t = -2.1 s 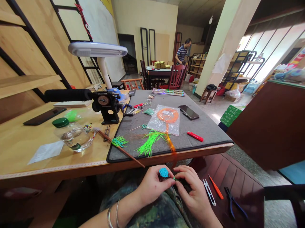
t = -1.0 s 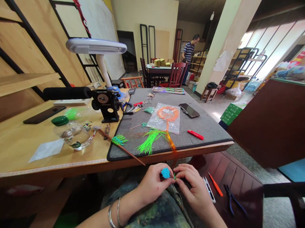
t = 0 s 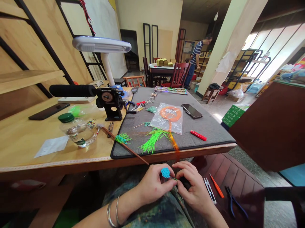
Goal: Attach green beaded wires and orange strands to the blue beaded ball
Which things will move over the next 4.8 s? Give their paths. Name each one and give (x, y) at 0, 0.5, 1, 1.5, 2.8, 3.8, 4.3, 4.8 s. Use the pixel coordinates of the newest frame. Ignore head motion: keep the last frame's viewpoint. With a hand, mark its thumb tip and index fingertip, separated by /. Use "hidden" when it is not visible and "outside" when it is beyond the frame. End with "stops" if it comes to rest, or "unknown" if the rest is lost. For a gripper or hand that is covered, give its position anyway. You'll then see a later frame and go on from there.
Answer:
blue beaded ball: (165, 173) (137, 180) (128, 177) (123, 170) (127, 148) (129, 151) (130, 155) (145, 160)
short green beaded wire: (174, 179) (157, 168) (147, 162) (129, 155) hidden hidden hidden hidden
long green wire: hidden hidden hidden hidden hidden (165, 124) (156, 121) (168, 164)
left hand: (174, 181)/(174, 182) (151, 181)/(149, 186) (139, 173)/(143, 177) (134, 167)/(132, 173) (139, 149)/(134, 151) (139, 151)/(135, 157) (141, 155)/(140, 162) (161, 167)/(161, 165)
right hand: (179, 180)/(177, 182) (162, 167)/(158, 169) (152, 159)/(149, 161) (134, 152)/(131, 156) (170, 126)/(166, 124) (167, 123)/(167, 125) (156, 118)/(160, 120) (169, 148)/(169, 152)

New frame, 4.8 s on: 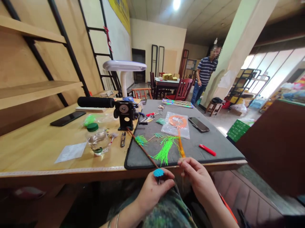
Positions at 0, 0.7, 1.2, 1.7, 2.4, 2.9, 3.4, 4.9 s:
blue beaded ball: (159, 174) (176, 189) (170, 179) (166, 176) (173, 184) (174, 185) (175, 185) hidden
red lighter: (207, 150) (207, 150) (206, 150) (199, 180) (188, 204) stops
long green wire: (183, 179) (189, 187) (179, 178) (175, 173) (178, 178) (178, 179) (179, 179) hidden
left hand: (176, 182)/(173, 180) (194, 202)/(187, 203) (184, 185)/(179, 186) (181, 179)/(178, 181) (186, 185)/(183, 191) stops
right hand: (183, 162)/(182, 166) (188, 171)/(186, 176) (206, 156)/(203, 151) (197, 176)/(194, 182) (188, 188)/(182, 208) (187, 191)/(183, 211) (188, 190)/(184, 210) (187, 189)/(184, 211)

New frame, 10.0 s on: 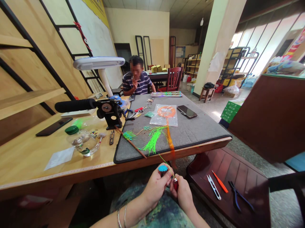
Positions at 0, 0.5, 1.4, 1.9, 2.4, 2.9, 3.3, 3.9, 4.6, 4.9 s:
red lighter: (175, 184) (175, 184) (177, 183) (181, 186) (182, 179) (182, 179) (182, 180) (177, 186) stops
right hand: (175, 171)/(172, 190) (176, 170)/(173, 189) (178, 170)/(173, 188) (179, 174)/(173, 183) (174, 175)/(173, 182) (174, 176)/(174, 184) (177, 175)/(173, 183) (177, 173)/(171, 191) stops

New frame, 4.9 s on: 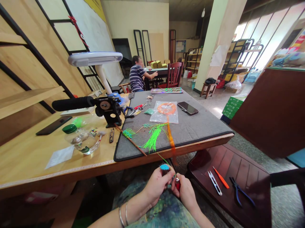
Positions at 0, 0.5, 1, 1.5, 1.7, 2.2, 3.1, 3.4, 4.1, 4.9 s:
right hand: (177, 171)/(173, 190) (177, 170)/(173, 190) (177, 171)/(173, 190) (177, 170)/(173, 190) (177, 170)/(173, 190) (177, 171)/(173, 190) (177, 169)/(173, 189) (177, 170)/(173, 189) (183, 169)/(174, 186) (181, 174)/(175, 178)

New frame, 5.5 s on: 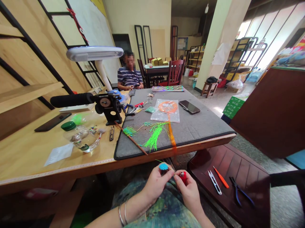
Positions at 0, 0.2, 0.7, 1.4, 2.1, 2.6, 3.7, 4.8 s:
blue beaded ball: (163, 167) (164, 168) (164, 167) (162, 166) (159, 166) (161, 168) (160, 167) (158, 164)
red lighter: (183, 178) (183, 177) (183, 177) (190, 126) stops
long green wire: (167, 164) (167, 164) (167, 164) (164, 163) (161, 163) (159, 162) (158, 162) (156, 159)
left hand: (176, 170)/(173, 172) (176, 171)/(174, 173) (176, 170)/(174, 174) (173, 168)/(170, 174) (170, 168)/(168, 172) (171, 171)/(168, 174) (168, 170)/(168, 173) (168, 168)/(164, 171)
right hand: (174, 175)/(175, 178) (175, 174)/(176, 179) (174, 174)/(175, 179) (191, 127)/(190, 127) (172, 138)/(171, 139) (167, 141)/(165, 141) (163, 127)/(157, 129) (159, 135)/(156, 139)

